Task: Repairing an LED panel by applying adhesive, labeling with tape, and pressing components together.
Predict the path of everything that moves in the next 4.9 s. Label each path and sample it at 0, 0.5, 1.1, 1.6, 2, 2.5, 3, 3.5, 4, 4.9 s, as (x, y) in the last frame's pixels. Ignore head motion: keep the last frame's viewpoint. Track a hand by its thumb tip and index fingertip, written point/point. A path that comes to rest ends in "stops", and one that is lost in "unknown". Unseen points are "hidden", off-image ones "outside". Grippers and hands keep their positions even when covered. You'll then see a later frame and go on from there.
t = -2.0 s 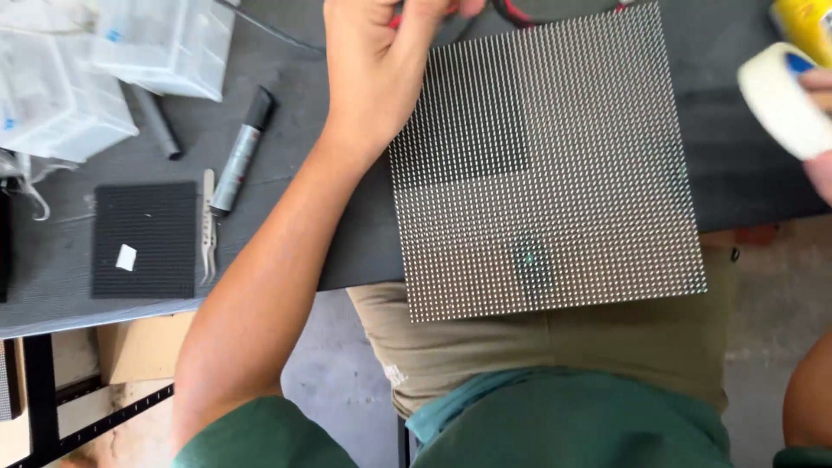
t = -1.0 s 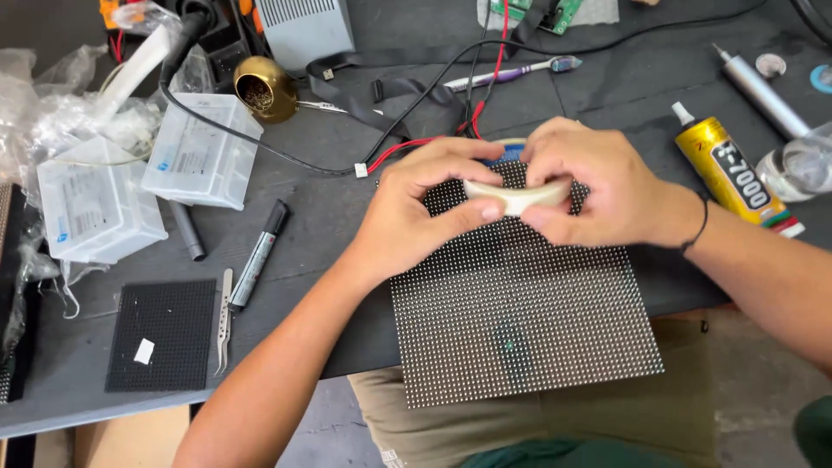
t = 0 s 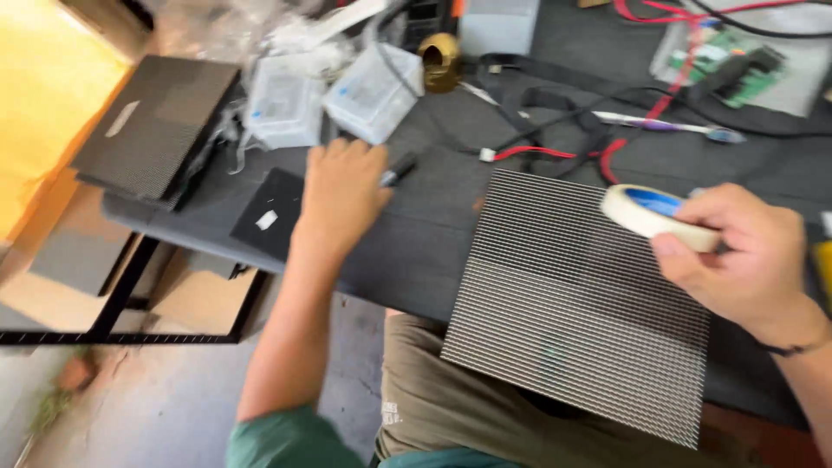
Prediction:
roll of cream masking tape: (659, 217) (659, 238) (697, 238) (729, 203) (737, 194) (729, 205) (729, 207) (732, 208) (728, 214) (730, 215)
grey marker with black ends: (394, 173) (414, 167) (773, 131) (676, 154) (633, 176) (621, 188) (619, 198) (604, 197) (606, 210) (602, 215)
black marker cap: (403, 164) (434, 159) (774, 222) (778, 200) (780, 205) (758, 215) (754, 216) (761, 216) (751, 222) (746, 224)
left hand: (391, 190)/(382, 168) (424, 179)/(427, 163) outside (770, 93)/(789, 120) (750, 120)/(731, 150) (754, 135)/(721, 168) (748, 148)/(719, 179) (758, 150)/(723, 173) (752, 157)/(720, 185) (755, 162)/(724, 193)
right hand: (661, 236)/(675, 221) (659, 252)/(668, 243) (813, 205)/(740, 230) (799, 180)/(754, 201) (800, 172)/(748, 196) (775, 183)/(734, 205) (774, 185)/(734, 207) (779, 189)/(736, 209) (772, 193)/(733, 212) (774, 195)/(732, 213)

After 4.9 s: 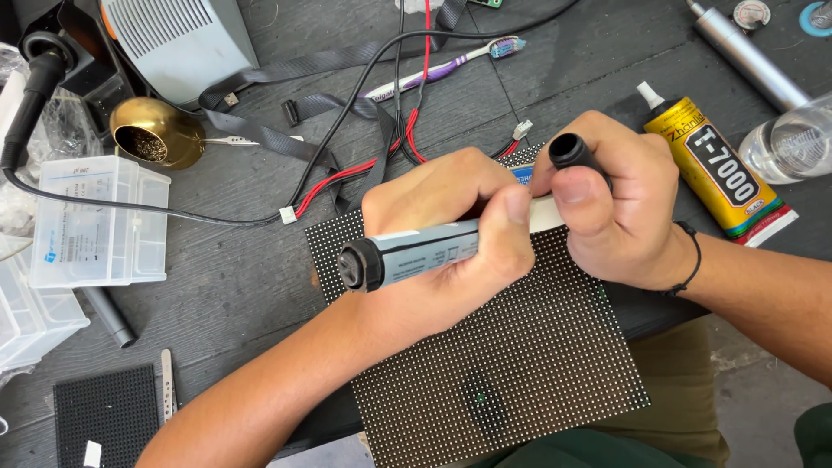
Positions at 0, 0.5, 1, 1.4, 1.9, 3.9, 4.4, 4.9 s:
roll of cream masking tape: (542, 205) (541, 205) (502, 218) (513, 203) (532, 207) (493, 181) (501, 194) (524, 144)
grey marker with black ends: (422, 254) (413, 237) (377, 163) (344, 213) (393, 239) hidden hidden (256, 183)
black marker cap: (569, 152) (569, 149) (561, 174) (589, 132) (587, 129) hidden hidden hidden
left hand: (517, 190)/(513, 222) (514, 185)/(511, 213) (423, 107)/(449, 127) (434, 151)/(455, 173) (484, 179)/(483, 211) (381, 169)/(416, 167) (385, 199)/(378, 222) (421, 168)/(423, 218)
right hand: (569, 176)/(545, 185) (568, 174)/(545, 186) (558, 205)/(526, 195) (581, 163)/(546, 160) (582, 159)/(548, 161) unknown

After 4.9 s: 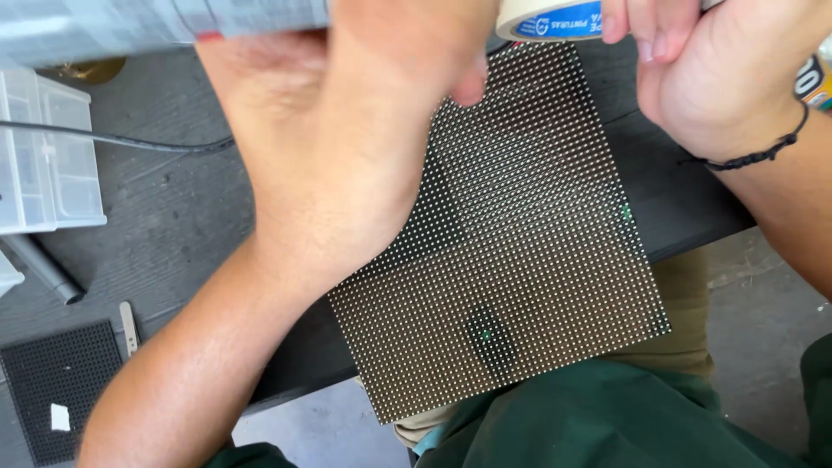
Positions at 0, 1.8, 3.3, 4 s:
roll of cream masking tape: (559, 18) (573, 70) (612, 87) (614, 99)
grey marker with black ends: (169, 23) hidden (339, 2) hidden
right hand: outside/(677, 61) outside/(665, 51) outside/(610, 81) outside/(670, 77)

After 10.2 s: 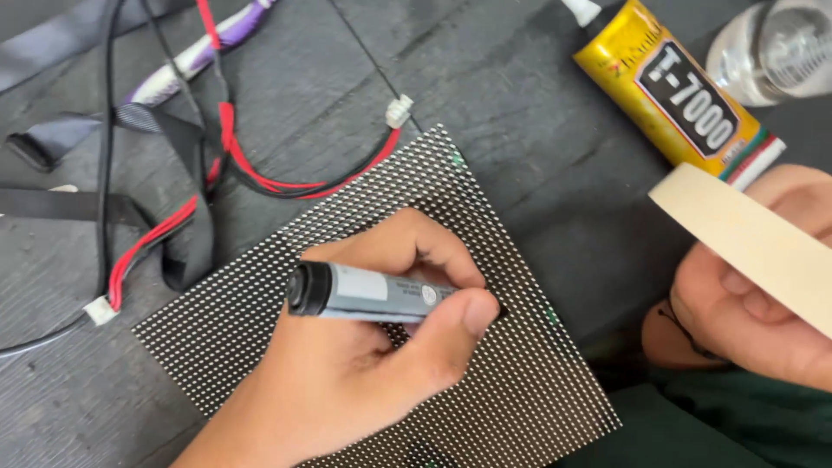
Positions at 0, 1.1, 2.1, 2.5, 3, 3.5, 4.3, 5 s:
roll of cream masking tape: (751, 241) (736, 270) (739, 282) (740, 283) (683, 301) (572, 173) outside outside
grey marker with black ends: (383, 296) (427, 320) (451, 332) (447, 333) (334, 367) hidden hidden hidden
black marker cap: hidden hidden hidden hidden outside (687, 64) (441, 403) (439, 415)
left hand: (486, 301)/(472, 305) (497, 318)/(496, 325) (522, 337)/(515, 325) (519, 339)/(512, 328) (383, 372)/(430, 323) unknown
right hand: (794, 261)/(765, 271) (678, 229)/(768, 304) (664, 222)/(762, 314) (671, 247)/(761, 310) outside/(771, 331) (585, 147)/(598, 119) unknown

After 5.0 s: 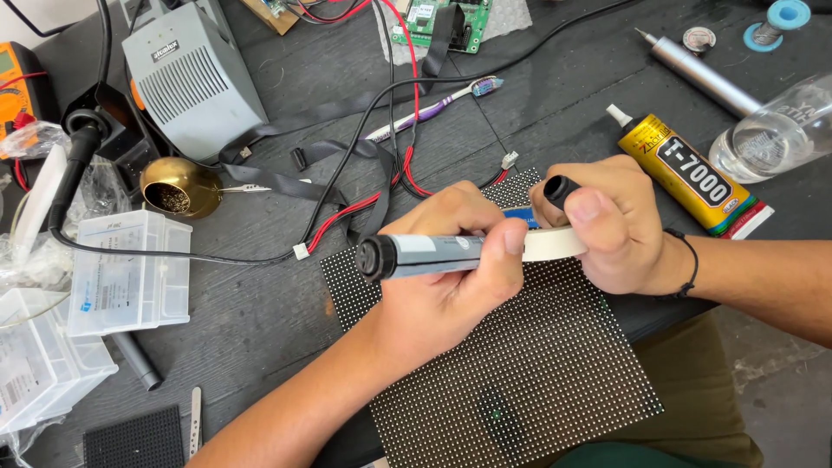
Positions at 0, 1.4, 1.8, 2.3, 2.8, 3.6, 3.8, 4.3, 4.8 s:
roll of cream masking tape: (543, 235) (552, 240) (557, 240) (560, 241) (555, 241) (524, 240) (557, 235) stops
grey marker with black ends: (433, 254) (450, 273) (457, 280) (467, 280) (445, 247) (421, 222) (435, 258) (473, 268) (474, 278)
left hand: (519, 228)/(501, 247) (534, 235)/(523, 252) (547, 243)/(536, 248) (558, 253)/(541, 251) (538, 239)/(532, 246) (463, 219)/(511, 181) (545, 244)/(523, 243) (568, 240)/(538, 247) (569, 245)/(536, 254)
right hand: (575, 196)/(574, 237) (579, 204)/(572, 241) (580, 205)/(577, 240) (581, 204)/(579, 239) (580, 204)/(577, 239) (570, 209)/(543, 224) (585, 184)/(556, 225) (575, 190)/(565, 231) (573, 194)/(572, 232)

